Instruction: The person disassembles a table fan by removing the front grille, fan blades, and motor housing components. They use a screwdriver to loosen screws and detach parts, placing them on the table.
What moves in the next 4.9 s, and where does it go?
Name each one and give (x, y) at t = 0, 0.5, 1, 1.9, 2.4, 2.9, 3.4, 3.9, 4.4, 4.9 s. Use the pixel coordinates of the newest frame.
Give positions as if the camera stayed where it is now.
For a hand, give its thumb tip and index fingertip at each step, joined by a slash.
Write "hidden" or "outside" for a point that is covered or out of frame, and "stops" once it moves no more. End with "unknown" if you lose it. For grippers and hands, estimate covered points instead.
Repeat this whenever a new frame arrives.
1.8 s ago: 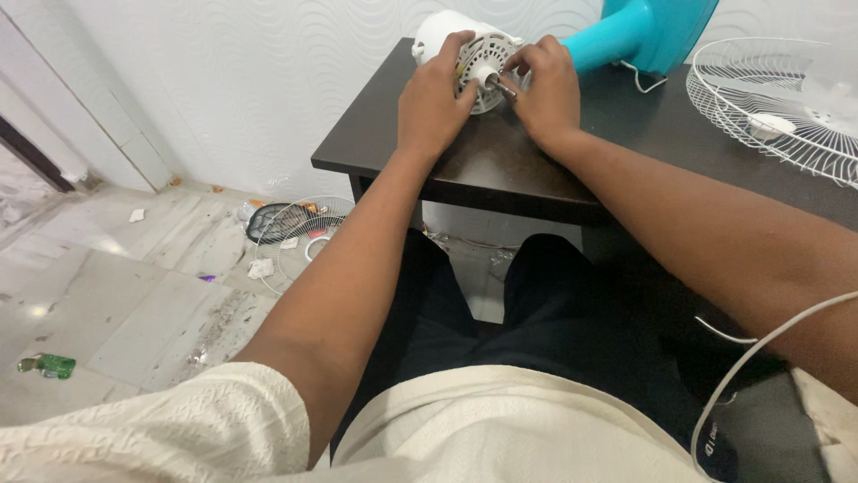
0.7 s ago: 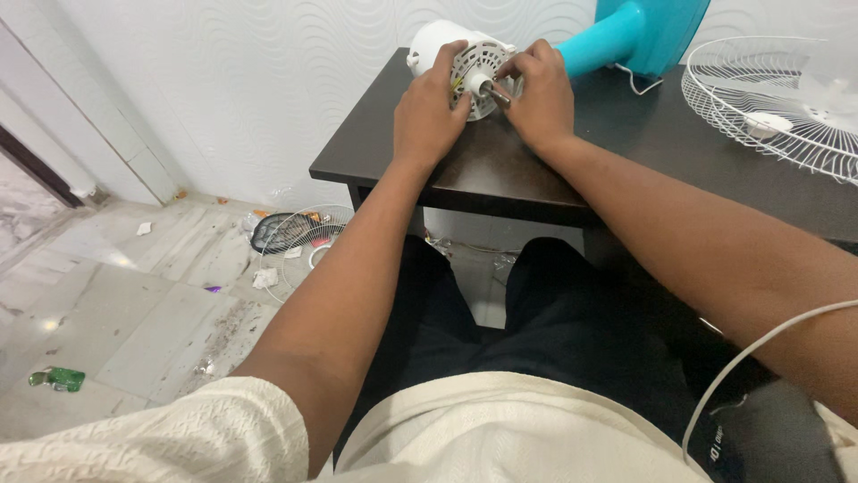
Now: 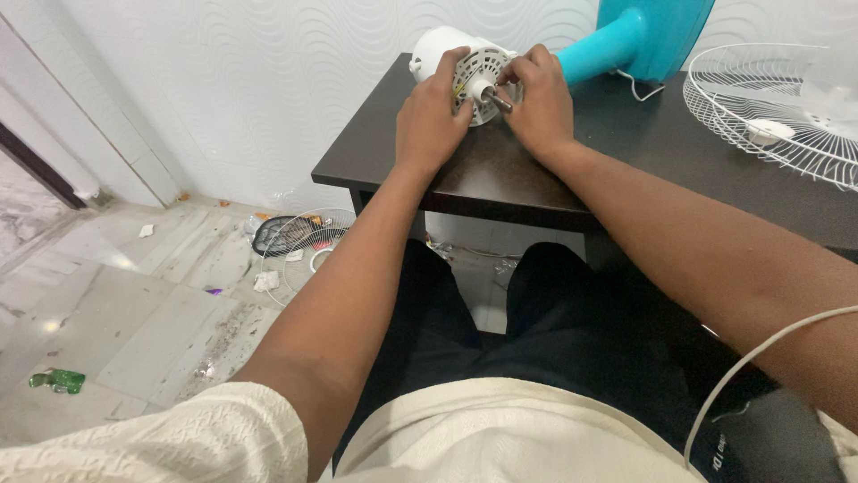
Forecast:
table fan body with white motor and teal stand: (483, 76) (483, 76) (479, 69) (471, 65) stops
small yellow-handled screwdriver: (457, 93) (456, 93) (471, 102) (479, 115) stops
left hand: (471, 102)/(463, 52) (471, 101)/(461, 53) (479, 109)/(476, 63) (482, 125)/(488, 88) stops
right hand: (497, 93)/(505, 85) (507, 82)/(519, 76) (657, 104)/(656, 111) (686, 130)/(675, 123) (665, 117)/(670, 110) (744, 100)/(745, 89) (728, 107)/(734, 96) (747, 114)/(737, 104) (740, 112)/(734, 103) (736, 119)/(730, 108)

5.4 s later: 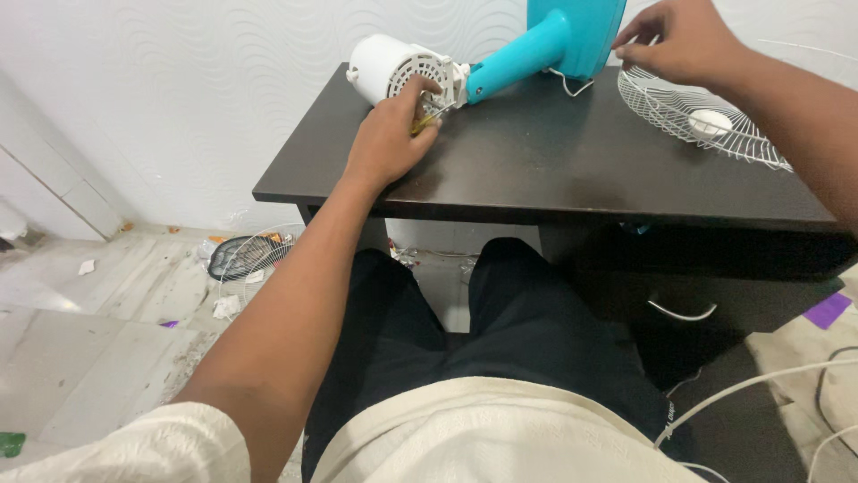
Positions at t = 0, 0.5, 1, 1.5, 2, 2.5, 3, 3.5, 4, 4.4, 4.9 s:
table fan body with white motor and teal stand: (417, 75) (418, 93) (418, 93) (418, 93) (418, 93) (418, 93) (418, 93) (418, 93) (420, 99) (430, 80) (431, 84)
small yellow-handled screwdriver: (428, 122) (507, 195) (605, 284) (727, 396) (620, 295) (533, 212) (439, 61) (482, 116) (470, 128) (465, 122) (469, 120)
left hand: (437, 124)/(434, 90) (832, 418)/outside (704, 426)/(716, 432) (739, 431)/(731, 454) outside (537, 217)/(529, 248) (447, 55)/(464, 46) (410, 58)/(369, 17) (410, 72)/(375, 38) (416, 46)/(386, 41) (420, 48)/(384, 41)
right hand: (622, 54)/(623, 44) (501, 66)/(495, 61) (437, 142)/(430, 142) (488, 121)/(479, 122) (397, 166)/(383, 169) (496, 88)/(480, 106) (462, 112)/(455, 111) (494, 119)/(485, 128) (480, 129)/(475, 134) (473, 123)/(470, 129) (474, 119)/(470, 123)

